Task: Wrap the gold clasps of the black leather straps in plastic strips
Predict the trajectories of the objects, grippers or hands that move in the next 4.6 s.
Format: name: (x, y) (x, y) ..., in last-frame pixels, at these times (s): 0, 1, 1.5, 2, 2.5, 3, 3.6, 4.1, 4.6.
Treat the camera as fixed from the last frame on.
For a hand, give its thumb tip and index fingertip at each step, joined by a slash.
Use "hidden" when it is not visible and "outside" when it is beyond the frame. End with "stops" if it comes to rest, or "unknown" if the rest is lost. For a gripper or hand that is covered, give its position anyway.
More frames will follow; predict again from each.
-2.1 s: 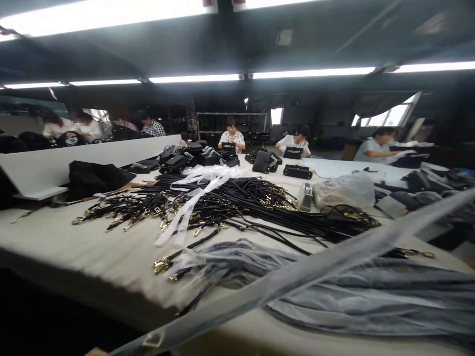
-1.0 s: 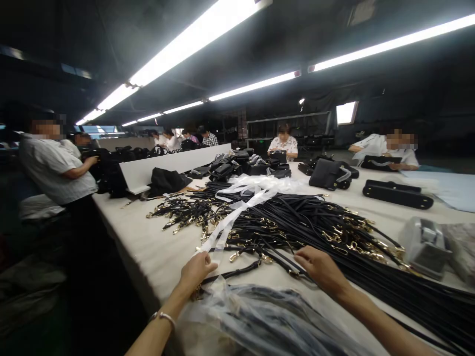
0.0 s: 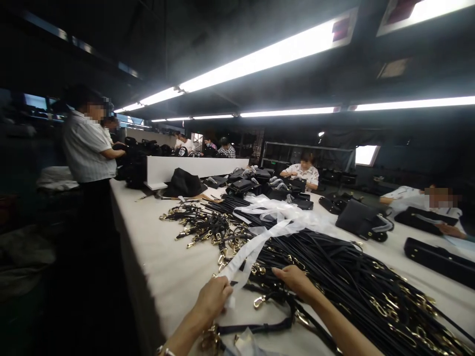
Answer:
translucent plastic sleeve: (252, 245) (134, 348) outside hidden hidden outside hidden hidden hidden
black leather strap with gold clasps: (327, 311) outside outside hidden hidden hidden hidden hidden hidden
left hand: (228, 291)/(229, 299) outside/(4, 266) unknown
right hand: (273, 269)/(282, 284) (337, 315)/(339, 322) (338, 334)/(341, 346) outside unknown

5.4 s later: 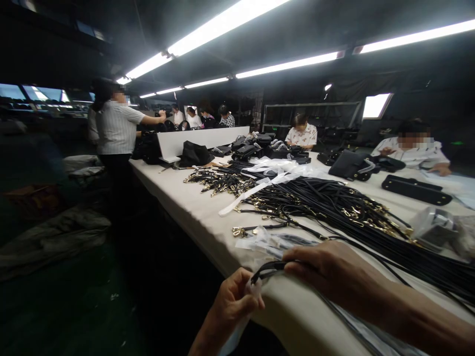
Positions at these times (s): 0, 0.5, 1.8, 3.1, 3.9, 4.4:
translucent plastic sleeve: (241, 321) (249, 327) (283, 289) hidden (271, 339) (276, 323)
black leather strap with gold clasps: (327, 287) (335, 272) (361, 264) (399, 281) (339, 296) (321, 290)
left hand: (258, 294)/(257, 290) (270, 298)/(267, 294) (298, 293)/(292, 287) (302, 277)/(296, 291) (301, 277)/(294, 284) (295, 278)/(286, 293)
right hand: (285, 267)/(287, 276) (304, 271)/(311, 281) (305, 287)/(305, 294) (321, 308)/(314, 303) (316, 294)/(324, 308) (318, 291)/(324, 301)

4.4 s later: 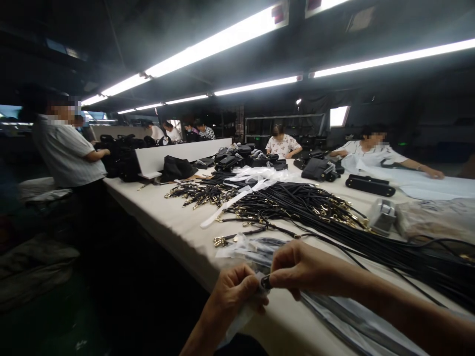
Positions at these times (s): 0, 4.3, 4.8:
translucent plastic sleeve: (241, 318) (326, 262) hidden
black leather strap with gold clasps: (278, 281) (326, 262) hidden
left hand: (257, 273)/(253, 291) (286, 256)/(281, 236) (215, 215)/(216, 219)

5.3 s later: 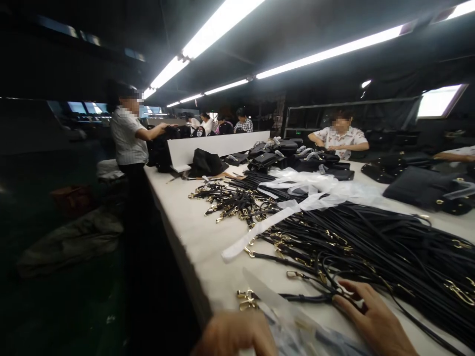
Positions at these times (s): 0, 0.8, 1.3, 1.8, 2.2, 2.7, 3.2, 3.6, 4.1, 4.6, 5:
translucent plastic sleeve: (270, 233) (246, 231) hidden hidden hidden hidden hidden hidden hidden hidden hidden
black leather strap with gold clasps: (364, 307) outside outside hidden hidden hidden hidden hidden hidden hidden hidden
right hand: (339, 295)/(340, 283) (337, 302)/(330, 293) (346, 331)/(349, 333) outside unknown

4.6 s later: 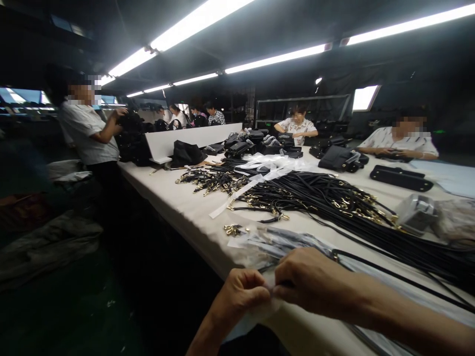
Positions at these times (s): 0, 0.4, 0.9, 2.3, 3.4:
translucent plastic sleeve: (251, 316) (221, 312) (236, 321) (243, 325) (282, 303)
black leather strap with gold clasps: (341, 257) (320, 280) (322, 268) (326, 295) (382, 288)
left hand: (270, 293)/(267, 296) (243, 283)/(237, 292) (263, 290)/(264, 288) (271, 296)/(269, 299) (289, 300)/(285, 307)
right hand: (283, 290)/(291, 298) (302, 275)/(310, 288) (309, 278)/(312, 280) (322, 297)/(331, 314) (303, 304)/(307, 306)

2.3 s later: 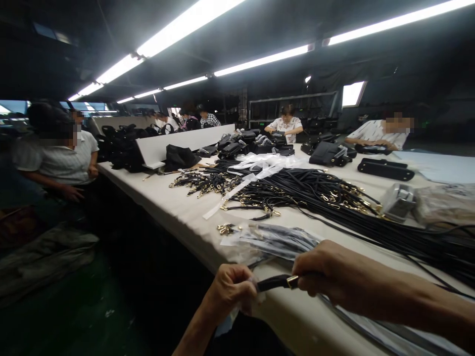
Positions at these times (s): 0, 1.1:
translucent plastic sleeve: (230, 316) (267, 293)
black leather strap with gold clasps: (304, 281) (355, 271)
left hand: (257, 288)/(256, 290) (272, 289)/(271, 297)
right hand: (300, 283)/(309, 298) (286, 292)/(290, 294)

